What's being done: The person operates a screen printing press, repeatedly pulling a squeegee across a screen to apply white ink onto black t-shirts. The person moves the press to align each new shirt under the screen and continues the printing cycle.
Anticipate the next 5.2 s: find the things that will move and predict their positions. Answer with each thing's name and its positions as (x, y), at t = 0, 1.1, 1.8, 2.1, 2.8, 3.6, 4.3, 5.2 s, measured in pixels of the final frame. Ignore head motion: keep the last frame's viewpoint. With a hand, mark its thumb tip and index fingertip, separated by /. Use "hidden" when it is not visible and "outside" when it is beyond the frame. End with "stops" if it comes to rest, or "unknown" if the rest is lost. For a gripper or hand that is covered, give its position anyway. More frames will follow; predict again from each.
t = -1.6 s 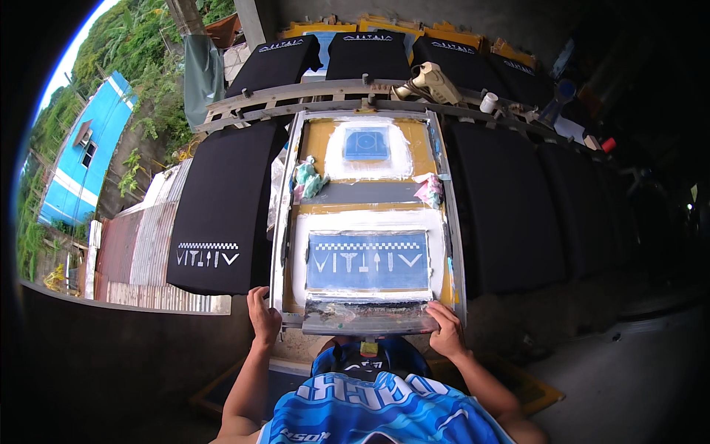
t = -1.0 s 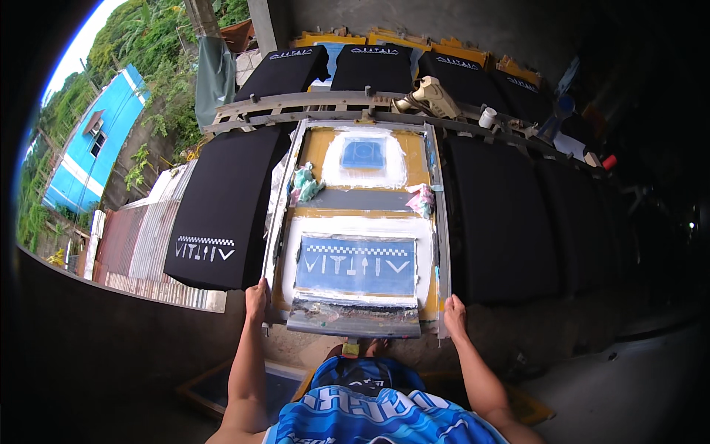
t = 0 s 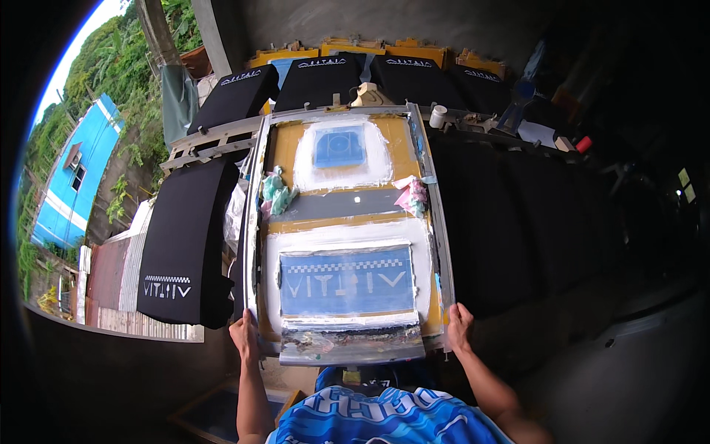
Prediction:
ink-stained squeegee: (352, 345) (360, 336) (361, 339) (363, 344) (360, 337) (360, 330) (360, 328) (355, 307)
left hand: (245, 308)/(253, 327) (260, 305)/(263, 315) (264, 305)/(267, 325) (266, 310)/(268, 328) (302, 338)/(308, 329) (304, 333)/(304, 326) (302, 329)/(301, 324) (297, 308)/(298, 304)
right hand: (453, 303)/(454, 316) (457, 295)/(460, 307) (458, 298)/(461, 307) (458, 301)/(460, 309) (422, 329)/(420, 324) (420, 317)/(418, 317) (420, 314)/(416, 313) (420, 304)/(418, 303)

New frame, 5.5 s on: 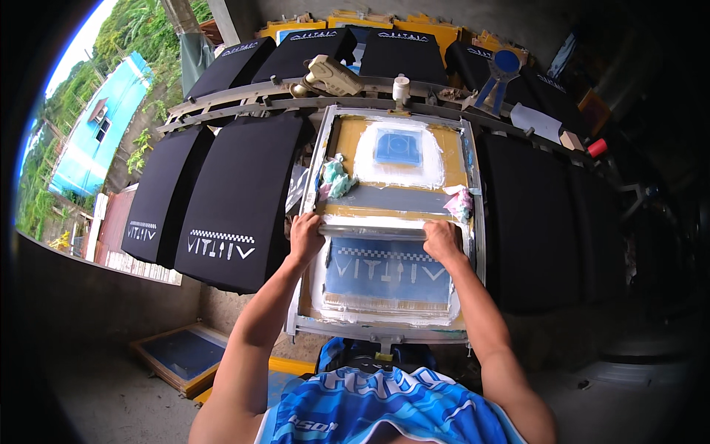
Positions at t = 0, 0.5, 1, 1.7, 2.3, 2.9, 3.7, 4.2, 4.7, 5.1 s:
metal-framed printing screen: (392, 216) (392, 216) (392, 216) (392, 216) (392, 216) (392, 216) (392, 216) (391, 207) (393, 202) (393, 196)
ink-stained squeegee: (374, 229) (390, 285) (391, 281) (385, 261) (386, 230) (383, 277) (379, 320) (385, 313) (388, 305) (384, 310)
left hand: (317, 229)/(320, 226) (332, 287)/(335, 281) (334, 270)/(338, 266) (330, 255)/(331, 252) (330, 228)/(332, 224) (319, 272)/(323, 266) (324, 320)/(332, 309) (291, 276)/(291, 281) (294, 261)/(295, 279) (286, 262)/(289, 277)
right hand: (431, 235)/(428, 235) (453, 279)/(447, 279) (448, 290)/(443, 285) (445, 267)/(440, 265) (444, 239)/(441, 240) (449, 278)/(444, 276) (439, 323)/(435, 312) (476, 300)/(484, 288) (482, 283)/(485, 280) (483, 292)/(485, 287)

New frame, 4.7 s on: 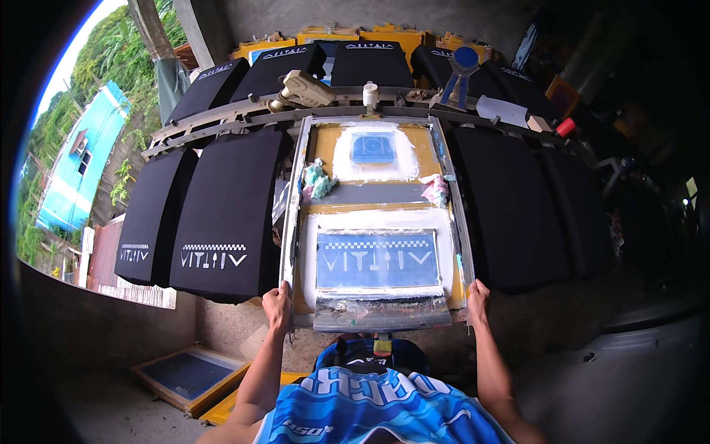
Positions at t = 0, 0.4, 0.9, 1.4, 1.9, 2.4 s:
metal-framed printing screen: (375, 212) (375, 206) (381, 206) (379, 203) (381, 199) (381, 197)
right hand: (472, 283)/(475, 279) (475, 291)/(476, 286) (480, 303)/(481, 299) (471, 299)/(474, 296) (474, 292)/(475, 288) (477, 288)/(479, 285)

